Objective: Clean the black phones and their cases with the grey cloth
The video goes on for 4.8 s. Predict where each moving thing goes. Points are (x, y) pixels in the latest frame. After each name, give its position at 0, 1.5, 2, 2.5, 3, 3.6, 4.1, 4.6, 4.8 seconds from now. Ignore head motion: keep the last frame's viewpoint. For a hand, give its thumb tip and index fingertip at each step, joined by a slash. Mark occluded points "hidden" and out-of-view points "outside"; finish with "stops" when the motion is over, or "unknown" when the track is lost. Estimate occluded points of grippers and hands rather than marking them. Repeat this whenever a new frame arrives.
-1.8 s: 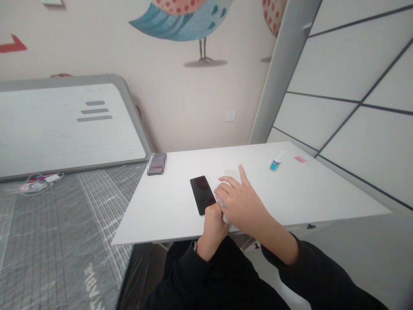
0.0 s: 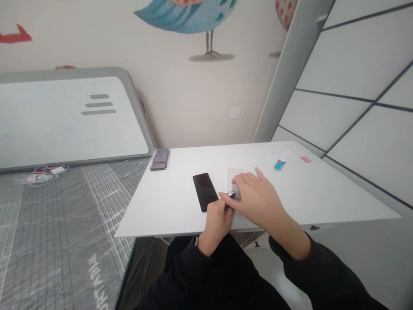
grey cloth: (236, 191) (226, 205) (231, 196) (240, 193) (257, 200) (265, 193) (254, 207) (258, 210) (271, 196)
lilac phone with black screen: (230, 199) hidden (227, 206) (238, 202) (247, 210) (249, 210) (242, 212) (243, 212) (246, 212)
left hand: (229, 205)/(234, 209) (228, 209)/(232, 212) (229, 209)/(232, 214) (232, 210)/(239, 212) (247, 224)/(246, 203) (244, 223)/(244, 200) (235, 226)/(231, 197) (233, 227)/(226, 198) (233, 227)/(227, 199)
right hand: (221, 192)/(233, 187) (219, 189)/(224, 194) (220, 192)/(231, 191) (230, 192)/(234, 189) (259, 202)/(252, 194) (273, 192)/(266, 187) (256, 209)/(247, 207) (265, 204)/(255, 204) (278, 198)/(266, 201)

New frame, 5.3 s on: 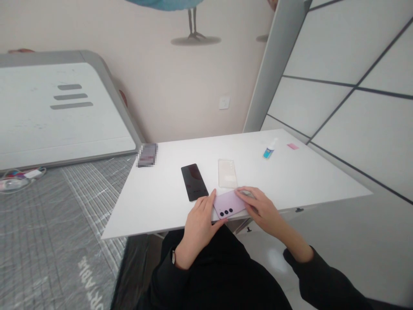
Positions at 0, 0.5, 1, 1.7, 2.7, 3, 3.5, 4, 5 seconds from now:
grey cloth: (248, 195) (226, 199) (248, 195) (246, 197) (221, 211) (249, 204) (220, 209) (242, 194) (231, 205)
left hand: (224, 219)/(217, 190) (220, 218)/(214, 188) (223, 219)/(215, 187) (223, 219)/(215, 188) (214, 217)/(214, 188) (223, 218)/(214, 188) (217, 217)/(214, 189) (223, 219)/(215, 189) (221, 217)/(214, 187)
right hand: (245, 202)/(234, 193) (227, 209)/(218, 199) (250, 199)/(243, 194) (248, 200)/(242, 196) (220, 216)/(218, 219) (251, 204)/(249, 202) (221, 213)/(217, 213) (243, 195)/(236, 190) (232, 218)/(222, 211)

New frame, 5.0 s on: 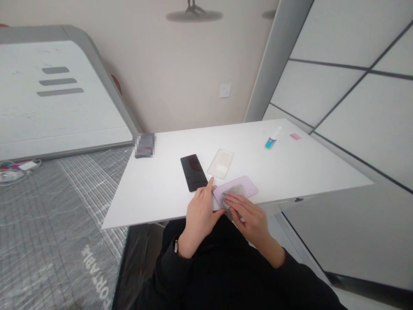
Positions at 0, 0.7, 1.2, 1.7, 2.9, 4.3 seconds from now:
grey cloth: (232, 195) (245, 193) (224, 197) (224, 193) (242, 181) (224, 187)
right hand: (232, 208)/(223, 201) (247, 203)/(238, 195) (230, 212)/(219, 202) (220, 211)/(217, 195) (234, 188)/(236, 178) (227, 200)/(215, 191)

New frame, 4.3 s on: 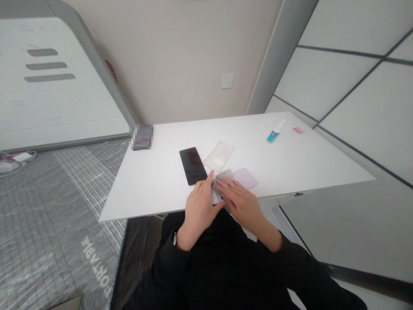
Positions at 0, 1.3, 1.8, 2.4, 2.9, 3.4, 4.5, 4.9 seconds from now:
grey cloth: (223, 181) (230, 191) (222, 187) (234, 191) (230, 190) (230, 189) (233, 189) (224, 186)
right hand: (226, 194)/(214, 184) (236, 204)/(223, 193) (224, 207)/(210, 196) (236, 207)/(224, 193) (234, 207)/(220, 196) (233, 205)/(221, 197) (231, 214)/(223, 199) (216, 213)/(217, 184)

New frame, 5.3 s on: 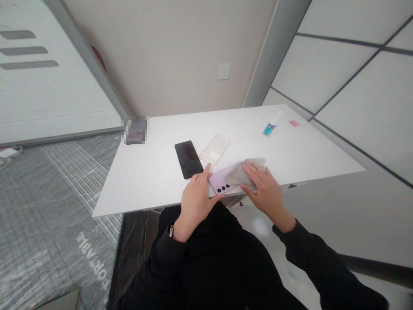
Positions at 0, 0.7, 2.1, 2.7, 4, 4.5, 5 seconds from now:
grey cloth: (244, 173) (218, 182) (268, 165) (268, 165) (225, 179) (223, 179) (244, 164)
lilac phone with black screen: (226, 179) (234, 173) (214, 165) (186, 160) stops
clear phone case: (215, 150) (215, 150) hidden hidden (234, 170) (233, 171) (230, 174)
left hand: (220, 195)/(211, 165) (214, 194)/(210, 165) (194, 180)/(185, 161) (189, 178)/(185, 164) (222, 187)/(214, 159) (223, 187)/(215, 161) (226, 189)/(217, 163)
right hand: (238, 186)/(242, 165) (216, 212)/(217, 178) (220, 169)/(217, 171) (192, 160)/(190, 149) (224, 188)/(217, 175) (220, 200)/(217, 173) (238, 178)/(231, 168)

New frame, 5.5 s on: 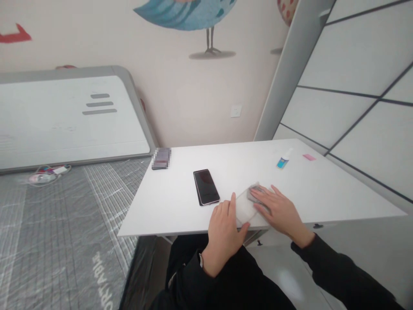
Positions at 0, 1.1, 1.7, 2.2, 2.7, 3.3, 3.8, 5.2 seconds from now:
grey cloth: (256, 194) (243, 214) (250, 214) (259, 200) (253, 191) (246, 216) (248, 222) (255, 195)
left hand: (247, 223)/(234, 194) (240, 223)/(236, 198) (246, 224)/(237, 201) (249, 225)/(237, 200) (249, 222)/(234, 194) (247, 220)/(233, 194) (247, 223)/(235, 195) (248, 225)/(237, 203)
right hand: (251, 209)/(246, 196) (236, 231)/(234, 208) (250, 226)/(242, 213) (256, 211)/(248, 203) (253, 205)/(245, 195) (248, 234)/(236, 208) (253, 232)/(241, 215) (256, 205)/(248, 201)

